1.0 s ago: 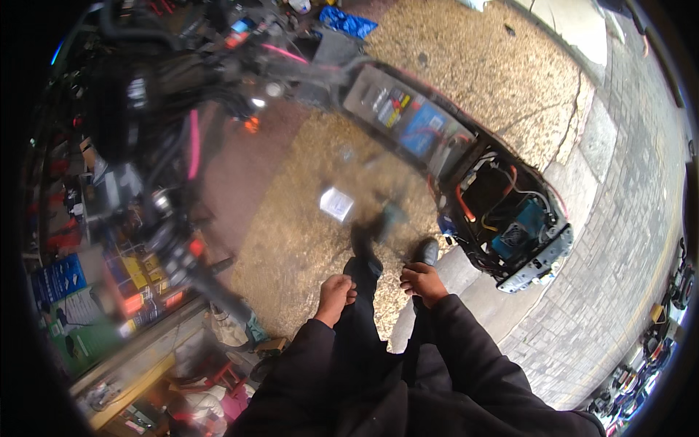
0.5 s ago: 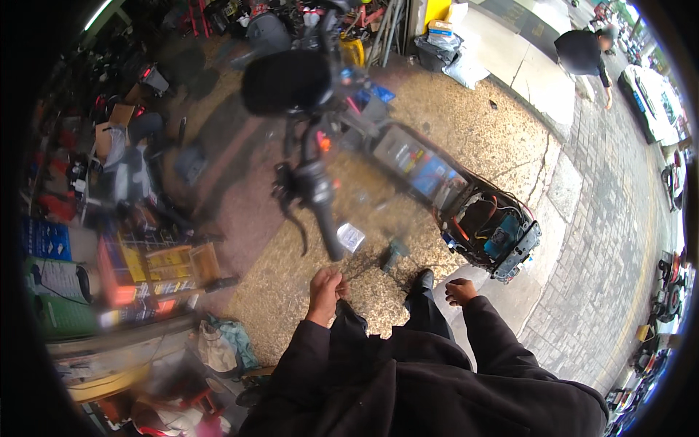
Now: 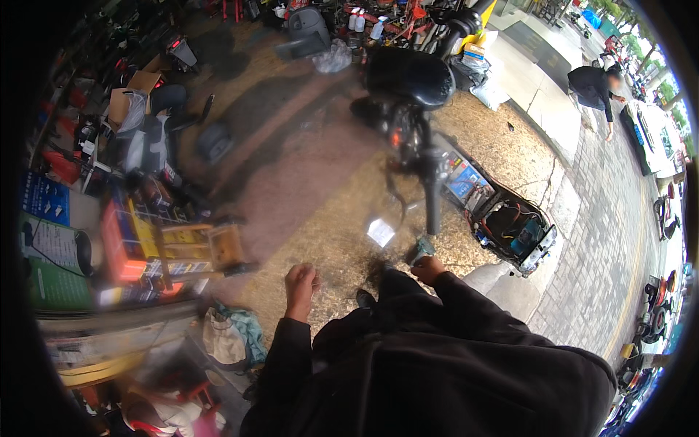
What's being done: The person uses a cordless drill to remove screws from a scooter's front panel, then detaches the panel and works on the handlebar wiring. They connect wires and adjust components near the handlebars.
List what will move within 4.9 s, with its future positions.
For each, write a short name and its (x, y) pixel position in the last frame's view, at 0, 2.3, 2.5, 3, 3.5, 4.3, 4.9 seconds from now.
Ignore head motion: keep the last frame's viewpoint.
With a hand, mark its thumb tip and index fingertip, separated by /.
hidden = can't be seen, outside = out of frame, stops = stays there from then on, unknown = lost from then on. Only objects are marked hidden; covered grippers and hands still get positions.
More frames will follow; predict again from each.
left hand: (313, 269)/(314, 267) (203, 84)/(204, 87) (191, 81)/(192, 82) (192, 83)/(194, 86) (196, 75)/(195, 76) (284, 5)/(284, 6) (304, 15)/(305, 13)
right hand: (410, 270)/(414, 270) (290, 47)/(290, 48) (287, 48)/(287, 49) (261, 35)/(265, 36) (278, 47)/(283, 49) (280, 52)/(280, 56) (234, 53)/(232, 59)

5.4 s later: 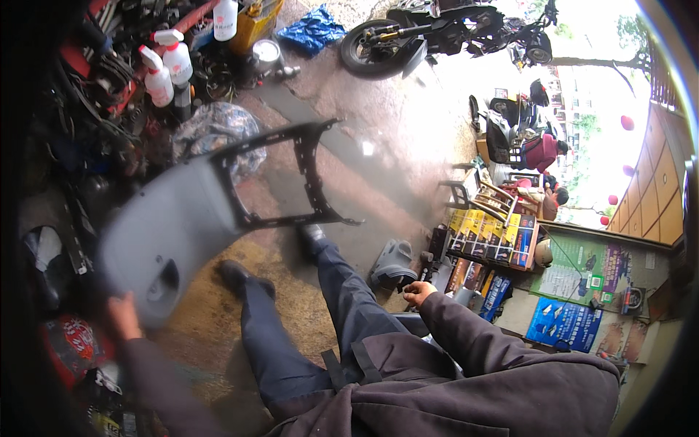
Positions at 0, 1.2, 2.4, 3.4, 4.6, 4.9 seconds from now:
gray plastic scooter panel: (183, 222) (352, 165) (489, 142) (503, 107) (502, 93) (496, 77)
left hand: (129, 297)/(118, 299) (439, 204)/(439, 209) (543, 160)/(540, 159) (550, 120)/(546, 121) (525, 58)/(521, 58) (519, 51)/(517, 52)
right hand: (403, 296)/(404, 292) (453, 260)/(438, 236) (538, 172)/(532, 161) (545, 126)/(542, 121) (540, 97)/(537, 94) (535, 81)/(530, 76)

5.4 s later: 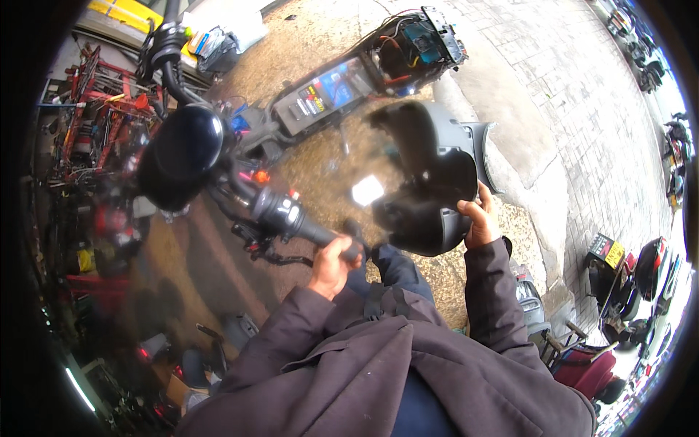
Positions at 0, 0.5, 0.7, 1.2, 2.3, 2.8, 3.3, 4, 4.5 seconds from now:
gray plastic scooter panel: (431, 175) (362, 137) (344, 131) (359, 143) (413, 181) (391, 177) (379, 160) (339, 139) (355, 185)
black scooter handlebar with round headlight: (183, 155) (189, 135) (187, 137) (180, 140) stops
left hand: (345, 239)/(345, 238) (298, 275)/(303, 281) (300, 275)/(306, 283) (336, 284)/(325, 276) (331, 250)/(323, 248) (350, 208)/(341, 204) (281, 171)/(279, 171) (335, 145)/(324, 138) (312, 289)/(311, 287)
right hand: (461, 203)/(467, 175) (391, 159)/(393, 128) (370, 146)/(372, 125) (367, 152)/(372, 137) (420, 194)/(427, 180) (401, 194)/(410, 180) (389, 170)/(396, 155) (374, 163)/(368, 153) (363, 199)/(366, 197)

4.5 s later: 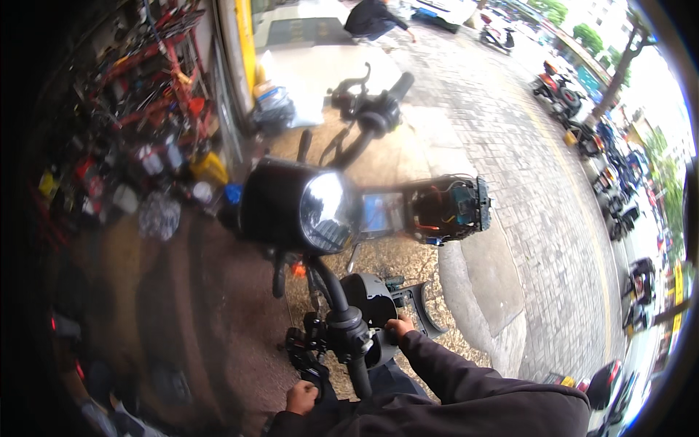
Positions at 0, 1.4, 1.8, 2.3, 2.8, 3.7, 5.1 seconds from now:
gray plastic scooter panel: (374, 308) (314, 323) (280, 320) (246, 282) stops
left hand: (315, 389)/(312, 386) (215, 339)/(215, 335) (206, 315)/(208, 311) (158, 245)/(163, 243) (186, 182)/(189, 182) (328, 186)/(339, 188) (300, 183)/(307, 183)
right hand: (386, 324)/(385, 322) (311, 353)/(325, 348) (294, 357)/(307, 352) (229, 287)/(241, 286) (248, 215)/(260, 215) (293, 183)/(303, 179) (282, 177)/(289, 185)

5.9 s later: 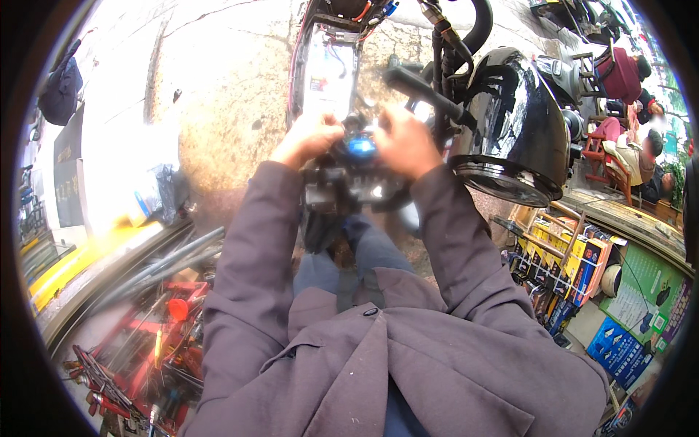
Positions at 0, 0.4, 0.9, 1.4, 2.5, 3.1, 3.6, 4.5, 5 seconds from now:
left hand: (341, 133)/(339, 132) (341, 128)/(339, 128) (342, 134)/(343, 118) (340, 135)/(341, 123) (341, 140)/(334, 138) (341, 137)/(337, 136) (341, 139)/(341, 116) (345, 141)/(345, 127) (343, 147)/(344, 132)
right hand: (377, 130)/(382, 124) (371, 123)/(369, 115) (362, 128)/(361, 118) (365, 114)/(366, 106) (353, 122)/(354, 119) (352, 119)/(353, 116) (359, 116)/(361, 100) (377, 148)/(380, 137) (397, 154)/(392, 148)

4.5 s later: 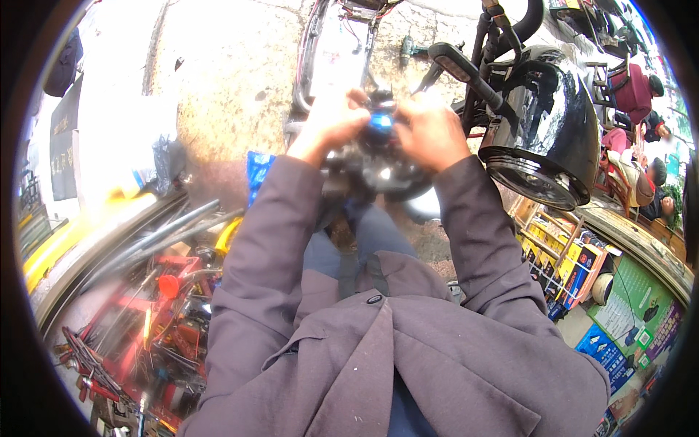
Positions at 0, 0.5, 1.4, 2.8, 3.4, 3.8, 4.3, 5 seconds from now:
wire bundle with blue and red connectors: (380, 120) (384, 126) (393, 130) (390, 138) (402, 161) (414, 170) (409, 168) (403, 165)
left hand: (361, 117)/(362, 102) (360, 123)/(363, 107) (379, 129)/(381, 114) (367, 139)/(366, 121) (389, 167)/(387, 149) (405, 187)/(402, 167) (396, 182)/(393, 160) (381, 178)/(377, 157)
right hand: (396, 128)/(400, 116) (418, 136)/(413, 129) (402, 133)/(401, 129) (422, 144)/(419, 126) (418, 160)/(416, 153) (424, 170)/(419, 156) (424, 161)/(422, 152) (444, 167)/(447, 155)

